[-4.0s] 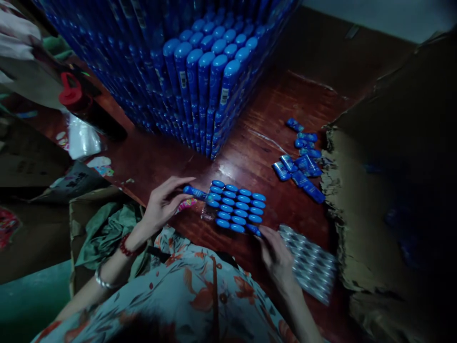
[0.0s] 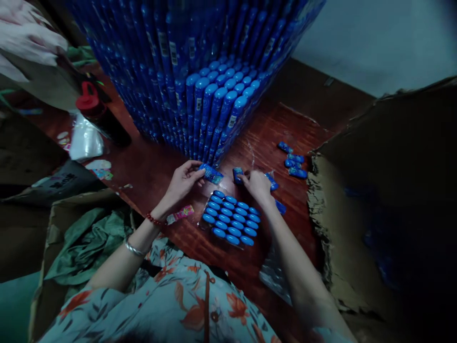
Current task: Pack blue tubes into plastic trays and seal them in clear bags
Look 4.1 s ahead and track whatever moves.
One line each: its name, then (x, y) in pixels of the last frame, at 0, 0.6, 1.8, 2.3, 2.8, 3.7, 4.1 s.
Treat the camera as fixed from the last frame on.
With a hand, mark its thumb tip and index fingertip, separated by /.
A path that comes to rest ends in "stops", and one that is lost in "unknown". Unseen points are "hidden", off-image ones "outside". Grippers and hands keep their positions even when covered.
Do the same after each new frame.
plastic tray filled with blue tubes: (231, 219) (231, 219) (229, 218) (240, 181) (256, 128) hidden hidden
stack of clear plastic trays: (275, 276) (275, 276) (275, 276) (275, 276) (275, 276) (275, 276) (306, 294)
blue tube: (211, 173) (192, 223) hidden hidden hidden hidden hidden
blue tube: (239, 175) (257, 256) hidden hidden hidden hidden hidden
left hand: (208, 170)/(205, 166) (185, 222)/(190, 215) (207, 228)/(212, 207) unknown
right hand: (241, 174)/(244, 177) (265, 253)/(263, 245) (247, 244)/(256, 225) unknown

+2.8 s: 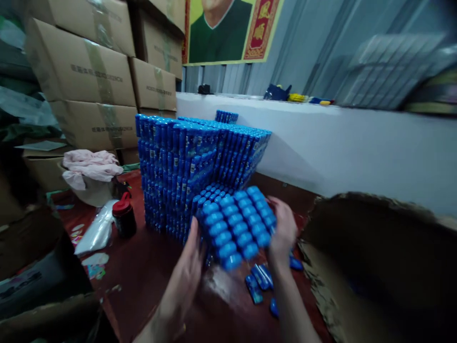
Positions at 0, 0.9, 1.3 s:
right hand: (277, 210)/(266, 199) outside outside

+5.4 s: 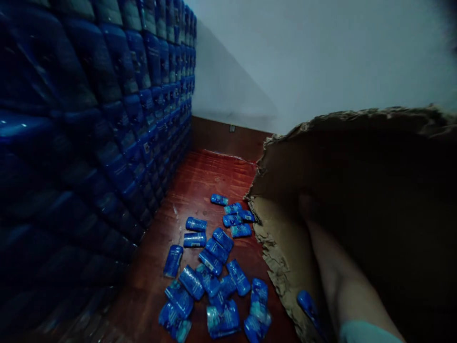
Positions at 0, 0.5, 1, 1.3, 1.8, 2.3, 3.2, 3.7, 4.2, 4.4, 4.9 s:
blue tube: (308, 306) (308, 306) (308, 306) (308, 306) (308, 306) (303, 297) hidden hidden hidden hidden hidden
pile of loose blue tubes: (214, 281) (214, 281) (214, 281) (214, 281) (214, 281) (214, 281) (202, 277) (191, 289) (175, 342) outside outside

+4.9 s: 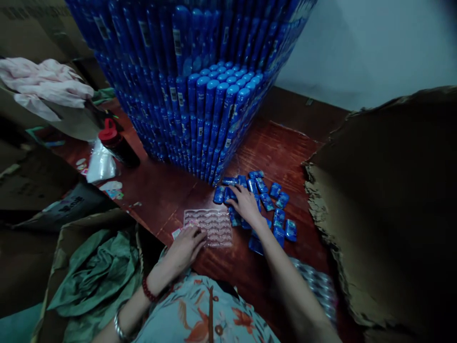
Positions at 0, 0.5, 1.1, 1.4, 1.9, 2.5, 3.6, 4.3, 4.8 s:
clear plastic tray: (208, 229) (205, 230) (205, 230) (205, 230) (203, 232) (208, 229) (194, 231) (194, 231) (190, 236)
blue tube: (219, 194) (217, 192) (189, 216) (196, 216) hidden hidden (197, 208) stops
blue tube: (231, 194) (241, 207) (212, 209) (209, 211) hidden hidden (201, 215) stops
blue tube: hidden hidden hidden hidden hidden hidden (172, 236) (179, 223) (183, 227)
blue tube: hidden hidden hidden hidden hidden (237, 198) (215, 213) (207, 227) (207, 227)
left hand: (204, 241)/(208, 235) (225, 195)/(221, 185) (191, 219)/(192, 210) (193, 221)/(198, 211) (197, 217)/(203, 216) (219, 198)/(221, 192) (175, 230)/(177, 220) (184, 222)/(180, 214) (185, 227)/(186, 220)
right hand: (230, 198)/(230, 185) (246, 210)/(249, 206) (221, 213)/(215, 210) (223, 215)/(215, 216) (215, 216)/(207, 217) (236, 197)/(242, 196) (222, 214)/(218, 210) (213, 233)/(211, 225) (212, 231)/(206, 230)

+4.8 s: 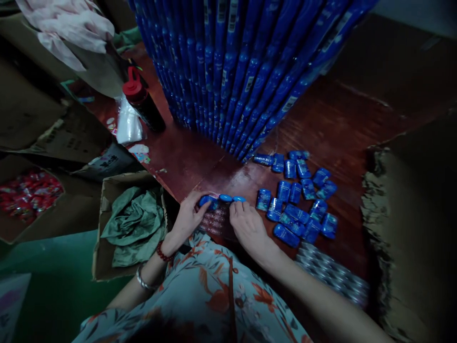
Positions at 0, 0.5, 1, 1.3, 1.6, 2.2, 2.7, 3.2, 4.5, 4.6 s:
clear plastic tray: (218, 215) (222, 208) (223, 209) (225, 207) (233, 203) (231, 200) stops
blue tube: (207, 201) (213, 202) (220, 195) (222, 194) (224, 192) (229, 189) stops
blue tube: (234, 206) (234, 205) (230, 201) (235, 199) (241, 192) stops
blue tube: (264, 199) (264, 199) (264, 199) (264, 199) (264, 199) (274, 209) (220, 199) (225, 201) (229, 194) (229, 194)
blue tube: hidden hidden hidden hidden (286, 198) (297, 207) (239, 200) (233, 202) (242, 198) (242, 198)
blue tube: hidden hidden hidden hidden hidden hidden hidden hidden (232, 212) (222, 206)
blue tube: hidden hidden hidden hidden hidden hidden hidden hidden (258, 212) (247, 209)
left hand: (210, 201)/(211, 195) (212, 207)/(217, 196) (211, 203)/(221, 200) (216, 200)/(223, 200) (239, 204)/(239, 194) (261, 212)/(274, 210) (213, 202)/(221, 196) (217, 203)/(226, 201) (228, 217)/(234, 212) (214, 211)/(219, 206)
right hand: (238, 211)/(231, 208) (246, 220)/(236, 203) (247, 209)/(232, 196) (252, 209)/(244, 194) (280, 198)/(284, 193) (295, 213)/(294, 203) (245, 206)/(235, 197) (239, 203)/(231, 198) (259, 216)/(259, 210) (248, 215)/(244, 209)

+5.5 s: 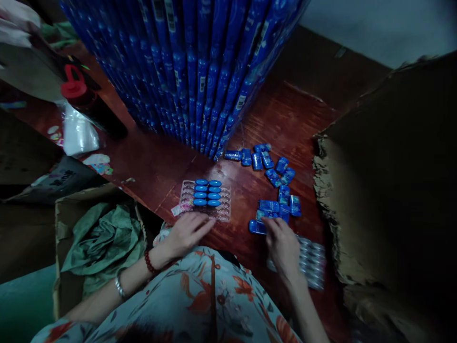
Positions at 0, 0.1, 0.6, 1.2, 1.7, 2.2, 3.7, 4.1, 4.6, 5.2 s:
blue tube: (257, 227) (257, 227) (246, 236) (197, 210) (198, 208) hidden (198, 206) stops
blue tube: hidden (265, 217) (261, 202) (213, 211) hidden hidden (212, 208) stops
blue tube: hidden hidden hidden hidden hidden hidden (196, 221) (191, 215) (195, 213) (199, 212)
blue tube: hidden hidden hidden hidden hidden hidden (243, 224) (233, 222) (222, 217) hidden
left hand: (204, 228)/(219, 220) (231, 237)/(240, 234) (232, 234)/(243, 233) (190, 216)/(200, 209) (194, 217)/(208, 209) (193, 214)/(206, 204) (187, 229)/(197, 215) (180, 224)/(197, 214) (194, 222)/(206, 218) (192, 216)/(208, 210)
right hand: (267, 225)/(259, 217) (276, 225)/(273, 221) (258, 207)/(261, 198) (221, 215)/(214, 212) (214, 215)/(210, 212) (206, 214)/(203, 207) (243, 214)/(239, 210) (236, 225)/(234, 213) (228, 222)/(225, 212) (214, 220)/(210, 214)

